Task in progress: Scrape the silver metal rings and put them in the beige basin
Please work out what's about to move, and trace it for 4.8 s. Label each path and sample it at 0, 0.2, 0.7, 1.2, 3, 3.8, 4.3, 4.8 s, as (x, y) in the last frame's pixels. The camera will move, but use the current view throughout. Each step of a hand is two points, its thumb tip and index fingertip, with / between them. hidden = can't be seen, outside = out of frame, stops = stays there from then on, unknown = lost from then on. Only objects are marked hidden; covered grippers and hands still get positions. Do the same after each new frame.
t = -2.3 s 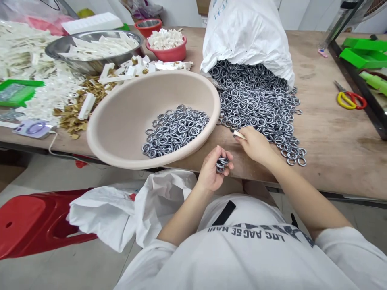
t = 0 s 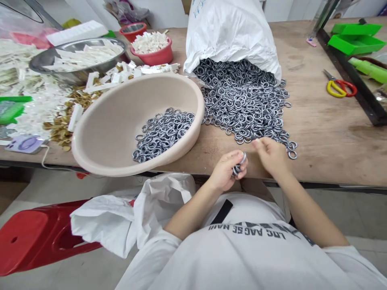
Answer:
small scraper knife with cream handle: (257, 141) (291, 136) (295, 140) (264, 148) (274, 136) (283, 153) (279, 150) (262, 155)
handful of silver metal rings: (238, 168) (234, 164) (237, 160) (250, 162) hidden hidden hidden hidden
handful of silver metal rings: hidden hidden hidden hidden hidden (273, 150) (266, 156) (257, 152)
left hand: (245, 153)/(241, 162) (240, 152)/(242, 157) (244, 148)/(241, 150) (255, 154)/(253, 163) unknown
right hand: (253, 145)/(256, 152) (281, 139)/(284, 140) (285, 141)/(282, 144) (257, 147)/(257, 158) (264, 139)/(266, 135) (276, 153)/(273, 153) (271, 151)/(266, 150) (261, 159)/(261, 159)

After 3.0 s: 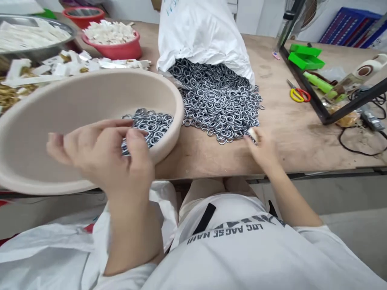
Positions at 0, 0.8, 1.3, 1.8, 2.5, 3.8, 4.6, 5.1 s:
small scraper knife with cream handle: (252, 135) (261, 149) (257, 146) (243, 152) (260, 138) (251, 147) (235, 153) (273, 127)
handful of silver metal rings: hidden (252, 147) (247, 153) (238, 150) (236, 149) (240, 148) (231, 149) (228, 149)
right hand: (244, 137)/(245, 134) (255, 149)/(253, 150) (251, 148)/(246, 148) (242, 156)/(243, 157) (255, 139)/(255, 141) (241, 149)/(241, 147) (233, 158)/(238, 159) (267, 129)/(268, 131)

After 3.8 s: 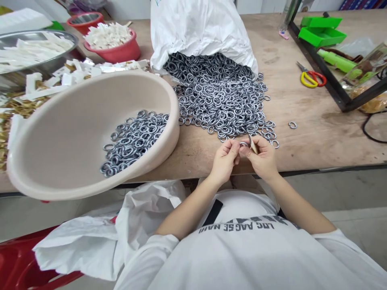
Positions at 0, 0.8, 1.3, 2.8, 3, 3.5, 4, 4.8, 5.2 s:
small scraper knife with cream handle: (253, 145) (237, 152) (280, 121) (238, 150) (257, 133) (258, 137) (247, 144) (237, 155) (252, 138)
handful of silver metal rings: (240, 147) (230, 149) (227, 148) (232, 152) (234, 154) (230, 155) (232, 152) (229, 156) (234, 162)
left hand: (238, 142)/(239, 150) (230, 137)/(231, 148) (230, 140)/(231, 150) (233, 140)/(232, 154) (236, 144)/(234, 157) (233, 141)/(234, 147) (234, 144)/(234, 152) (230, 142)/(231, 154) (234, 148)/(234, 161)
right hand: (241, 148)/(242, 146) (233, 158)/(239, 158) (272, 124)/(274, 126) (238, 153)/(242, 157) (252, 136)/(252, 140) (248, 135)/(248, 142) (239, 145)/(241, 144) (234, 159)/(244, 164) (248, 139)/(251, 147)

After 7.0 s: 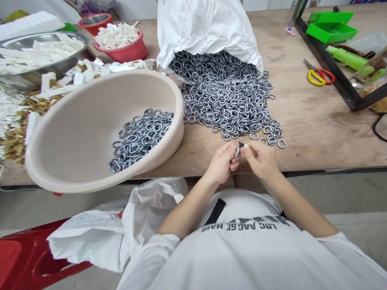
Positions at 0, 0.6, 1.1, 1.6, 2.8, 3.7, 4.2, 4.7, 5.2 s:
small scraper knife with cream handle: (244, 146) (260, 139) (244, 149) (244, 156) (267, 139) (253, 151) (244, 162) (276, 137) (260, 141)
handful of silver metal rings: (235, 155) (229, 157) (236, 158) (231, 159) (230, 156) (235, 159) (235, 162) (232, 164) (228, 161)
silver metal ring: hidden hidden hidden hidden hidden (237, 155) (237, 154) (236, 158) (234, 170)
left hand: (238, 144)/(237, 155) (233, 141)/(234, 144) (237, 146)/(238, 158) (233, 142)/(235, 157) (232, 141)/(238, 146) (237, 146)/(238, 160) (237, 144)/(237, 157) (238, 151)/(240, 161) (230, 140)/(231, 152)
right hand: (244, 148)/(247, 154) (250, 138)/(251, 143) (240, 155)/(237, 144) (239, 160)/(241, 159) (259, 140)/(260, 144) (245, 156)/(245, 154) (237, 166)/(246, 168) (265, 140)/(272, 139) (253, 142)/(253, 143)

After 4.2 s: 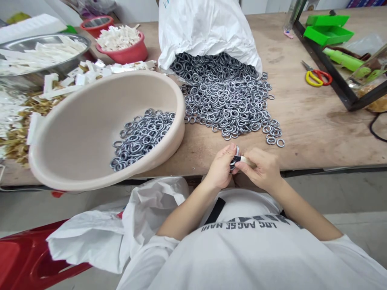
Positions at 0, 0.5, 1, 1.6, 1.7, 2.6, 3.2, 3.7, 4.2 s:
small scraper knife with cream handle: (244, 160) (275, 136) (259, 140) (260, 144) (253, 147) (240, 143) (234, 153) (237, 152) (237, 162)
handful of silver metal rings: (235, 160) (232, 161) (228, 159) (231, 153) (228, 151) (229, 160) (227, 159) (225, 157) (206, 152)
silver metal ring: (237, 152) (236, 156) (234, 167) stops
left hand: (237, 142)/(237, 155) (238, 148)/(240, 159) (230, 139)/(231, 150) (242, 146)/(242, 148) (239, 144)/(240, 148) (228, 144)/(231, 154) (229, 143)/(230, 153) (226, 141)/(228, 152) (208, 139)/(205, 144)
right hand: (237, 164)/(245, 166) (264, 138)/(271, 138) (253, 141)/(252, 142) (248, 145)/(249, 144) (242, 149)/(244, 147) (230, 148)/(231, 144) (232, 159)/(234, 161) (237, 154)/(239, 156) (238, 162)/(237, 161)

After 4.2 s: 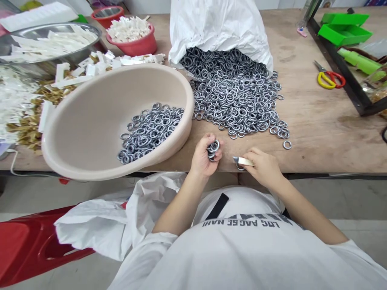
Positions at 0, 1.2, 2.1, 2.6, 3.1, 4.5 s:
small scraper knife with cream handle: (243, 161) (247, 149) (272, 133) (283, 143) (252, 140) (245, 152)
handful of silver metal rings: (213, 150) (235, 161) (233, 162) (227, 153) (236, 157) (234, 155)
silver metal ring: (241, 166) (240, 152) hidden hidden hidden hidden
silver metal ring: (287, 144) (287, 144) hidden hidden (242, 148) (237, 148)
left hand: (216, 136)/(213, 141) (241, 146)/(240, 156) (240, 149)/(238, 160) (230, 137)/(233, 141) (240, 142)/(242, 150) (235, 139)/(235, 150)
right hand: (244, 161)/(243, 160) (244, 152)/(244, 152) (267, 137)/(267, 139) (279, 144)/(282, 140) (242, 140)/(243, 141) (240, 156)/(244, 157)

